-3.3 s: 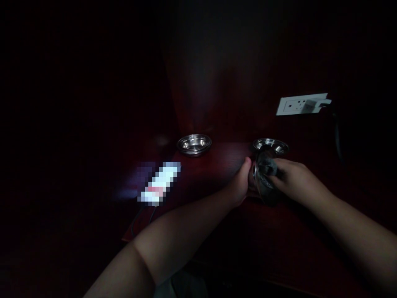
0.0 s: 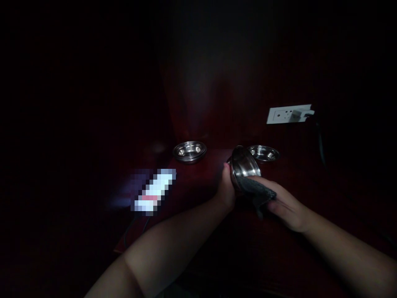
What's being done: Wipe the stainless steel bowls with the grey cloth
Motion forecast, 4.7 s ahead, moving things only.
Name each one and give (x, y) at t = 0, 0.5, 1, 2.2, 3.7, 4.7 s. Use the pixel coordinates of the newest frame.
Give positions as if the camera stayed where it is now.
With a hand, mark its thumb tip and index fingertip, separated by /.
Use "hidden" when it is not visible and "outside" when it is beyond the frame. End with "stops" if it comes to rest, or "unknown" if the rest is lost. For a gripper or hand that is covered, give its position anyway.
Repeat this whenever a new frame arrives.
stainless steel bowl: (246, 169) (249, 169) (253, 169) (254, 175) (252, 177) (253, 182)
grey cloth: (257, 193) (252, 194) (266, 186) (259, 192) (253, 183) (257, 178)
right hand: (266, 205)/(239, 183) (246, 210)/(237, 191) (254, 188)/(253, 189) (257, 198)/(244, 193) (260, 186)/(248, 184) (268, 181)/(250, 168)

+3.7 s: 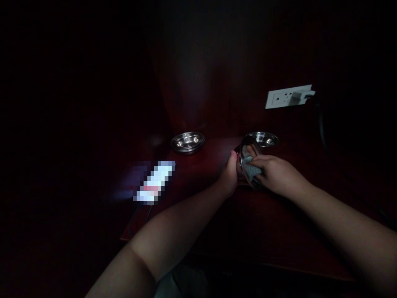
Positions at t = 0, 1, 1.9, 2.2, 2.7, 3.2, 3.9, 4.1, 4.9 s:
stainless steel bowl: (250, 163) (252, 168) (255, 165) (254, 168) (250, 165) (250, 164) (257, 175) (257, 172) (252, 166)
grey cloth: (251, 169) (255, 164) (257, 180) (256, 173) (255, 169) (258, 181) (261, 166) (261, 162) (254, 178)
left hand: (231, 152)/(253, 157) (232, 152)/(258, 160) (236, 154)/(262, 163) (236, 154)/(262, 163) (231, 152)/(256, 159) (231, 153)/(258, 160) (240, 155)/(263, 165) (236, 153)/(261, 162) (231, 153)/(257, 160)
right hand: (258, 172)/(246, 171) (266, 166)/(249, 154) (255, 183)/(253, 183) (259, 174)/(244, 162) (266, 168)/(246, 159) (261, 182)/(250, 186) (264, 168)/(247, 162) (268, 166)/(253, 156) (257, 182)/(246, 177)

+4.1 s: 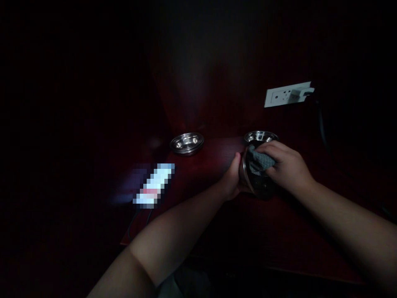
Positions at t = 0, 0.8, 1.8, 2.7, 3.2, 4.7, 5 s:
grey cloth: (261, 161) (255, 178) (250, 166) (254, 182) (250, 168) (252, 165) (254, 168)
right hand: (269, 165)/(253, 155) (259, 182)/(247, 178) (262, 169)/(247, 165) (257, 183)/(245, 181) (257, 172)/(240, 165) (259, 168)/(243, 161) (262, 168)/(247, 163)

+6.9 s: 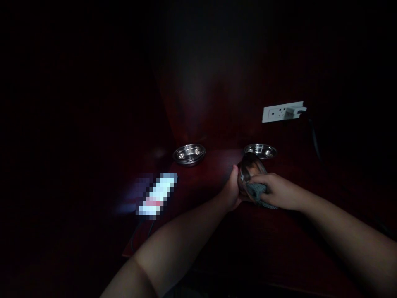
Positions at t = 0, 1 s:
grey cloth: (257, 192) (264, 184)
right hand: (262, 195)/(252, 196) (262, 171)/(252, 169)

